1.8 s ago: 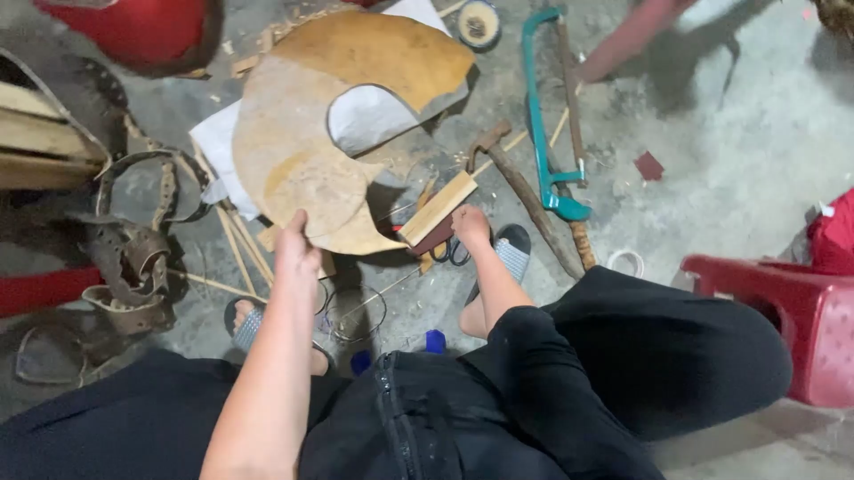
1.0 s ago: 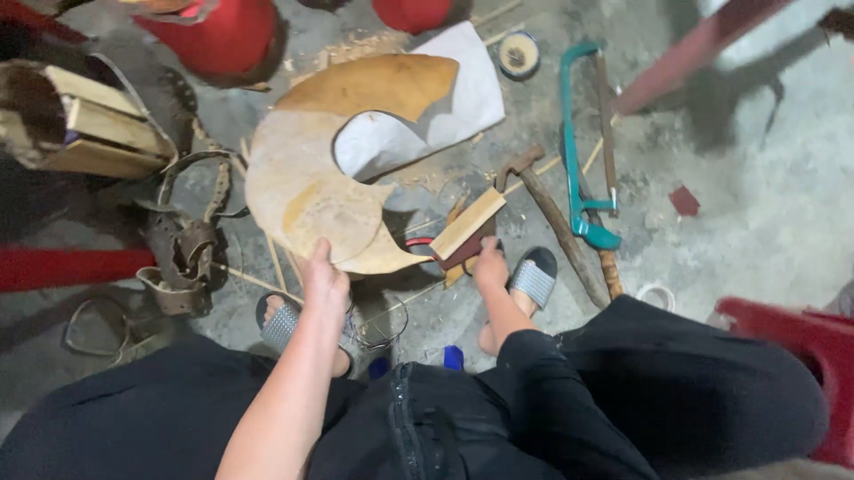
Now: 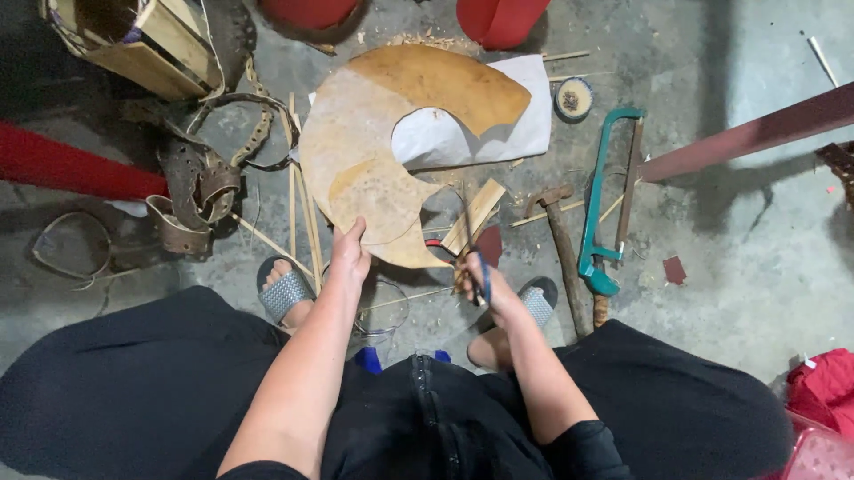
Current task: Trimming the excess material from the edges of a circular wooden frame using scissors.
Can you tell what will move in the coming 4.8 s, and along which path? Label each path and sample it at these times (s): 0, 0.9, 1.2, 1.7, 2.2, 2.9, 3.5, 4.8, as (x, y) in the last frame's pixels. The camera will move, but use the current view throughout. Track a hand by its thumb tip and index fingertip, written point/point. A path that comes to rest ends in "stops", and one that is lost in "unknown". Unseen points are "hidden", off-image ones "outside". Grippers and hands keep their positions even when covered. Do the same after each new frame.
blue-handled scissors: (474, 251) (439, 238) (436, 237) (434, 230) stops
right hand: (469, 253)/(462, 270) (433, 246)/(439, 265) (436, 241)/(435, 264) (433, 238)/(435, 259) (432, 233)/(429, 257) (437, 234)/(432, 259) (424, 248)/(432, 259) (431, 226)/(437, 252)

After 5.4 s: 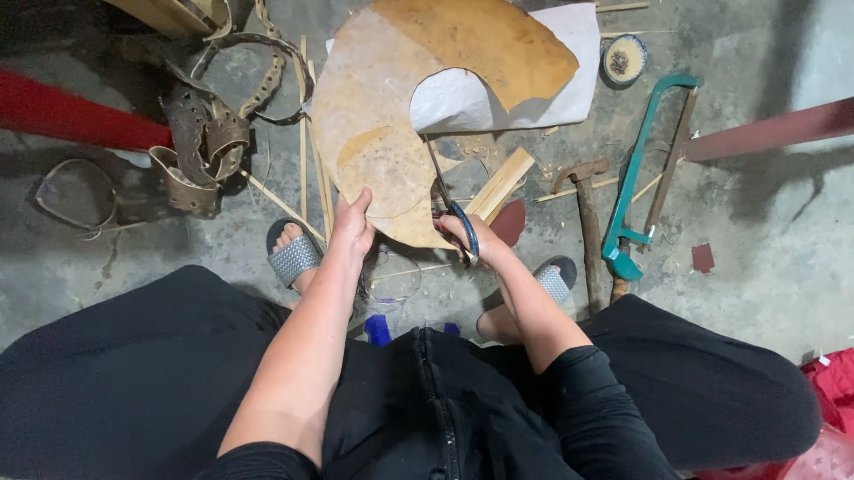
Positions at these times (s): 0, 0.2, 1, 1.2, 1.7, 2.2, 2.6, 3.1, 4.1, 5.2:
large C-shaped tan rawhide sheet: (386, 84) (386, 83) (386, 82) (385, 83) (384, 82) (384, 80) (387, 83) (390, 83) (400, 82) (422, 88)
right hand: (439, 216)/(444, 234) (441, 220)/(447, 238) (441, 186)/(436, 224) (440, 189)/(442, 225) (438, 186)/(442, 221) (440, 197)/(444, 228) (434, 194)/(438, 220) (435, 195)/(440, 225) (436, 199)/(439, 224) (450, 209)/(439, 233)

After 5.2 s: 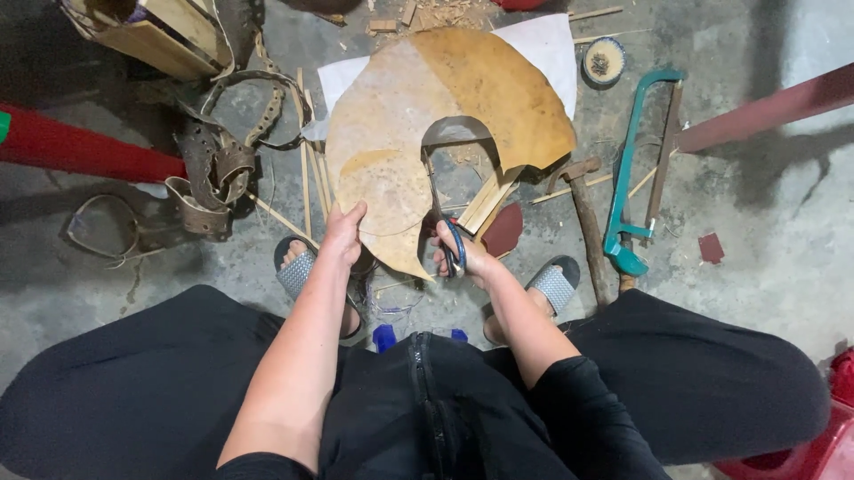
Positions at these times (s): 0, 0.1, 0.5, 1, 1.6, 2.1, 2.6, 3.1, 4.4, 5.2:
large C-shaped tan rawhide sheet: (407, 107) (408, 108) (406, 106) (408, 105) (409, 103) (409, 101) (439, 127) (426, 130) stops
blue-handled scissors: (440, 217) (440, 221) (439, 214) (441, 212) (443, 216) (445, 215) (471, 196) (452, 233) (432, 223) (426, 221)
left hand: (362, 200)/(351, 192) (362, 200)/(352, 191) (363, 200)/(352, 192) (361, 197)/(351, 190) (362, 196)/(348, 187) (361, 198)/(350, 189) (371, 202)/(361, 190) (348, 192)/(332, 172) stops
right hand: (440, 220)/(434, 244) (436, 225)/(431, 249) (436, 217)/(433, 242) (431, 220)/(434, 246) (437, 222)/(434, 247) (435, 224)/(438, 245) (465, 198)/(460, 218) (449, 241)/(459, 269) (435, 227)/(432, 247) (417, 232)/(422, 252)

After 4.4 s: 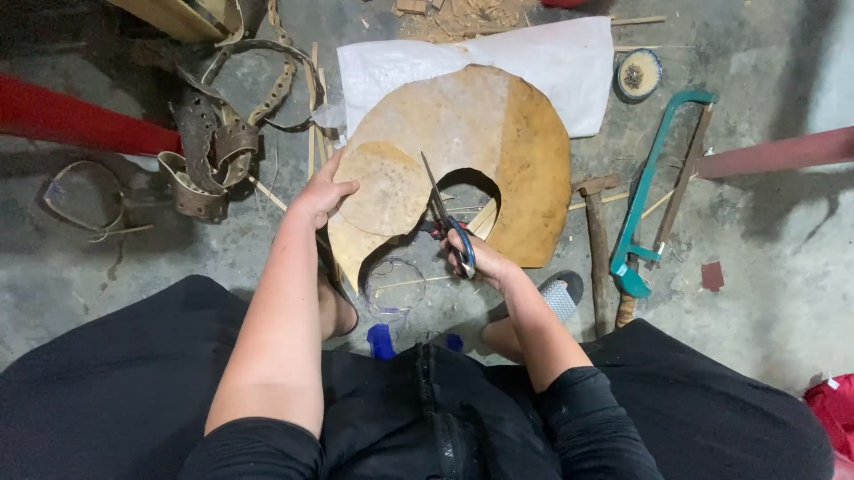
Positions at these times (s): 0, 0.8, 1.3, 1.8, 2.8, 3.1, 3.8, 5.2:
right hand: (449, 227)/(441, 246) (431, 230)/(431, 250) (431, 248)/(438, 249) (444, 250)/(446, 254) (446, 212)/(449, 238) (438, 214)/(452, 242) (457, 204)/(431, 236) (439, 215)/(456, 240)

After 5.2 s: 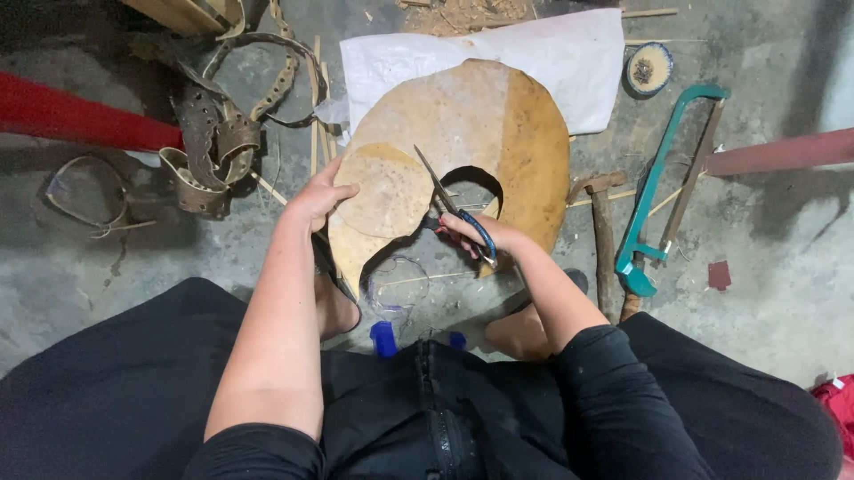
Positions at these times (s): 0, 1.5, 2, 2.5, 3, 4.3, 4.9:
small round rawhide disc: (383, 189) (381, 191) (380, 190) (381, 184) (375, 181) (376, 176) (338, 162)
blue-handled scissors: (451, 208) (448, 197) (447, 198) (474, 232) (504, 240) (482, 235) (473, 230)
left hand: (358, 186)/(336, 156) (354, 188)/(332, 158) (354, 187)/(336, 158) (359, 181)/(339, 150) (354, 177)/(335, 149) (338, 163)/(328, 159) (296, 157)/(287, 154)
right hand: (443, 216)/(459, 240) (446, 197)/(456, 229) (439, 205)/(463, 233) (474, 239)/(483, 273) (508, 237)/(485, 253) (470, 240)/(462, 254) (464, 238)/(458, 252)

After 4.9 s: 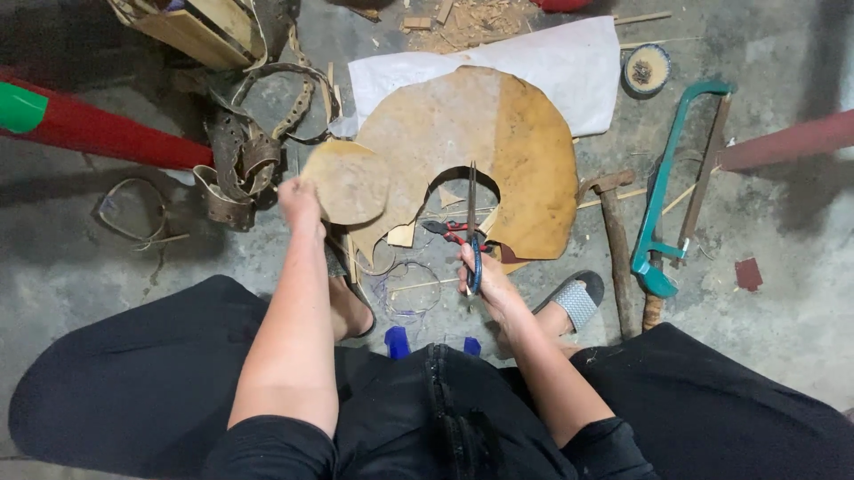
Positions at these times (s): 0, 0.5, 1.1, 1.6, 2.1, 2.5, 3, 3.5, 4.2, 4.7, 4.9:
large C-shaped tan rawhide sheet: (450, 125) (428, 129) (425, 130) (421, 139) (419, 149) (416, 155) (414, 155) (411, 154) (409, 154) (407, 150) (401, 145)
small round rawhide disc: (346, 183) (297, 205) stops
blue-handled scissors: (472, 236) (455, 247) (456, 254) (448, 237) (442, 230) (439, 225) (441, 227) (448, 223) (446, 217) (445, 214) (442, 211)
left hand: (308, 181)/(300, 179) (344, 177)/(328, 160) (340, 165)/(338, 163) (342, 168)/(341, 155) (345, 170)/(344, 160) (348, 170)/(347, 162) (349, 171)/(345, 161) (349, 172)/(344, 159) (347, 170)/(344, 157) (347, 166)/(343, 152) (346, 157)/(338, 142)
right hand: (463, 244)/(460, 259) (450, 261)/(458, 278) (464, 263)/(467, 281) (462, 242)/(451, 264) (452, 222)/(441, 250) (449, 226)/(431, 251) (430, 242)/(442, 258) (449, 254)/(458, 259) (439, 214)/(443, 245) (443, 211)/(444, 242) (442, 205)/(440, 241)

